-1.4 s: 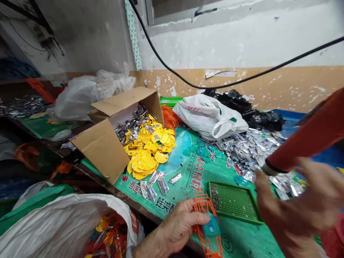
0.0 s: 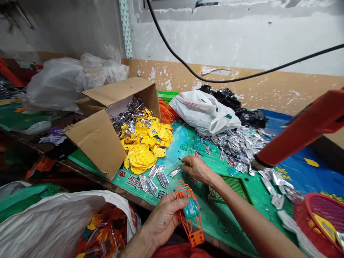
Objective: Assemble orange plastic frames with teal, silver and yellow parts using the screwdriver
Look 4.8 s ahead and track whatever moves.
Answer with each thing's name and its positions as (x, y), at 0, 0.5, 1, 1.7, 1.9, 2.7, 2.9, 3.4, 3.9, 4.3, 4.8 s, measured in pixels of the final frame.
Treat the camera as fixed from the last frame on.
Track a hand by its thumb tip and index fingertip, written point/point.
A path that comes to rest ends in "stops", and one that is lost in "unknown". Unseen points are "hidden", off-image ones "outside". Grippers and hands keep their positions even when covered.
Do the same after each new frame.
orange plastic frame with teal insert: (190, 213) (190, 210) (189, 202) (192, 198) (192, 197) (196, 190) (195, 187) (191, 184) (196, 173) (200, 177) (202, 170)
small silver plastic part: (175, 172) (172, 174) (192, 167) (207, 193) (203, 192) (204, 178) (201, 178) (203, 178) (206, 175) (199, 183) (205, 180)
left hand: (191, 200)/(192, 197) (190, 197)/(191, 194) (191, 195)/(190, 185) (187, 186)/(188, 177) (191, 184)/(193, 179) (206, 185)/(196, 171) (205, 182)/(195, 169) (190, 173)/(187, 169) (190, 176)/(177, 159) (204, 184)/(210, 188) (203, 182)/(208, 178)
right hand: (180, 168)/(180, 162) (173, 174)/(172, 168) (189, 167)/(190, 168) (212, 193)/(206, 185) (207, 194)/(200, 179) (202, 176)/(200, 174) (203, 175)/(197, 168) (209, 178)/(207, 180) (211, 176)/(212, 182) (207, 186)/(202, 188) (213, 182)/(211, 181)

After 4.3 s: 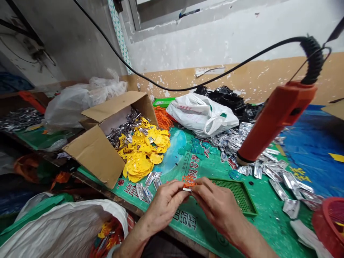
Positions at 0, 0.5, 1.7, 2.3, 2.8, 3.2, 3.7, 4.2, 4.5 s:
orange plastic frame with teal insert: (188, 183) (188, 176) (186, 180) (188, 177) (190, 180) (189, 180) (187, 180) (188, 174) (186, 174)
small silver plastic part: (187, 189) (192, 187) (187, 197) (190, 192) (191, 196) (189, 196) (188, 196) (189, 189) (188, 190)
left hand: (191, 190)/(198, 195) (189, 189)/(194, 184) (184, 203)/(187, 192) (186, 203)/(188, 187) (183, 200)/(191, 192) (187, 199)/(191, 193) (186, 197)/(191, 193) (181, 191)/(184, 185) (175, 191)/(183, 189)
right hand: (195, 193)/(191, 195) (199, 188)/(196, 187) (197, 197)/(195, 196) (199, 193)/(200, 197) (200, 192)/(202, 201) (198, 194)/(199, 198) (197, 192)/(196, 194) (200, 185)/(195, 185) (198, 187)/(193, 186)

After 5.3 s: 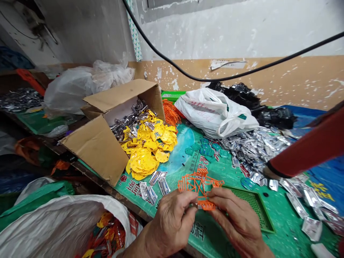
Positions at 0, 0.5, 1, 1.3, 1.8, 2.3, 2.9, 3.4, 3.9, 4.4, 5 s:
orange electric screwdriver: (312, 145) (312, 145) (312, 145) (312, 145) (313, 141) outside outside outside outside outside outside
orange plastic frame with teal insert: (200, 188) (203, 188) (201, 218) (205, 214) (205, 214) (206, 215) (210, 212) (210, 209) (211, 206) (210, 205) (212, 199)
small silver plastic part: (200, 206) (204, 205) (203, 213) (204, 205) (205, 205) (205, 207) (209, 206) (208, 206) (208, 206) (207, 203) (210, 204)
left hand: (191, 206)/(199, 198) (197, 205)/(199, 216) (212, 217)/(203, 229) (210, 211)/(204, 216) (210, 213)/(208, 220) (211, 213)/(211, 213) (214, 211)/(208, 219) (215, 209)/(208, 218) (214, 209)/(207, 217) (214, 207)/(207, 213) (214, 209)/(221, 195)
right hand: (213, 206)/(209, 205) (205, 205)/(206, 208) (205, 212)/(216, 223) (242, 200)/(243, 178) (271, 139)/(280, 130) (284, 175)/(293, 181) (283, 179)/(293, 184) (283, 181)/(292, 183) (284, 182)/(294, 186) (289, 182)/(300, 186) (299, 173)/(296, 166)

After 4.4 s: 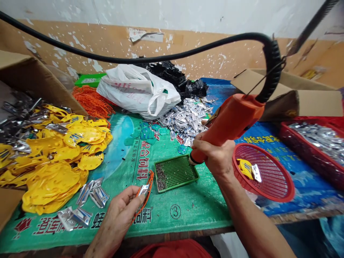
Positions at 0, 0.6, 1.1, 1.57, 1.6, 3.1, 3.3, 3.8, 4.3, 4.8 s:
orange electric screwdriver: (225, 128) (203, 117) (166, 123) (173, 126) (173, 125) (180, 151) (182, 151) (178, 148) (174, 150) (171, 152)
orange plastic frame with teal insert: (147, 191) (143, 186) (141, 202) (140, 204) (140, 204) (143, 188) (149, 188) (146, 195) (145, 196) (139, 212)
small silver plastic part: (144, 191) (141, 192) (138, 195) (140, 191) (141, 191) (144, 193) (147, 193) (144, 196) (144, 195) (142, 198)
left hand: (148, 192)/(147, 199) (144, 195)/(152, 176) (142, 199)/(152, 185) (144, 199)/(150, 200) (144, 199)/(149, 201) (146, 198)/(146, 178) (150, 198)/(145, 181) (151, 197)/(151, 194) (151, 197)/(151, 192) (150, 199)/(145, 201)
right hand: (192, 140)/(198, 141) (175, 135)/(178, 128) (144, 142)/(151, 140) (147, 151)/(153, 141) (147, 152)/(154, 142) (143, 181)/(157, 140) (148, 173)/(161, 143) (140, 177)/(151, 158) (137, 179)/(146, 167) (133, 183)/(144, 182)

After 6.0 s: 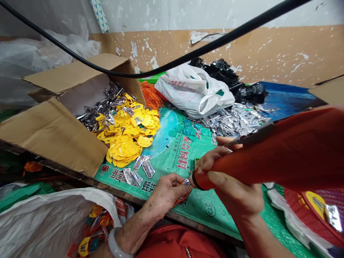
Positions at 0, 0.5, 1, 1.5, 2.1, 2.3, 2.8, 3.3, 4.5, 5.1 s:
orange electric screwdriver: (277, 154) (275, 157) (277, 159) (275, 156) (268, 157) (267, 159) (276, 165) (290, 169) (322, 153) (304, 137)
small silver plastic part: (187, 183) (187, 184) (182, 183) (185, 183) (185, 184) (185, 185) (185, 187) hidden (185, 193) (184, 188)
right hand: (207, 171)/(213, 153) (209, 173)/(216, 148) (232, 171)/(241, 140) (245, 169)/(255, 130) (232, 171)/(239, 134) (226, 175)/(231, 137) (205, 181)/(217, 150) (191, 195)/(201, 180) (272, 153)/(291, 126) (249, 141)/(257, 144)

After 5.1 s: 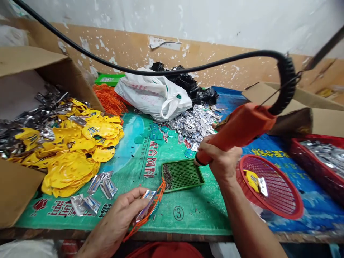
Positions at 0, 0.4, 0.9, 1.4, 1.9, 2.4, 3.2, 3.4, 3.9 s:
orange electric screwdriver: (234, 133) (229, 134) (228, 135) (228, 135) (229, 136) (229, 137) (248, 132) (253, 127) (220, 130)
orange plastic frame with teal insert: (149, 209) (153, 194) (150, 203) (153, 200) (155, 196) (154, 189) (150, 176) (149, 169) (159, 174)
small silver plastic part: (146, 203) (147, 192) (149, 194) (151, 195) (151, 202) (147, 190) (143, 178) (149, 171) (159, 175)
left hand: (154, 194)/(154, 200) (149, 196)/(152, 186) (151, 195)/(148, 181) (155, 198)/(156, 194) (151, 213)/(157, 189) (146, 200)/(147, 183) (142, 192)/(148, 181) (150, 187)/(156, 176) (162, 189)/(165, 186)
right hand: (200, 142)/(206, 143) (200, 141)/(206, 142) (200, 142)/(206, 142) (200, 143)/(207, 143) (201, 144)/(207, 144) (200, 144)/(207, 144) (210, 141)/(212, 143) (210, 141)/(213, 138) (200, 142)/(198, 137)

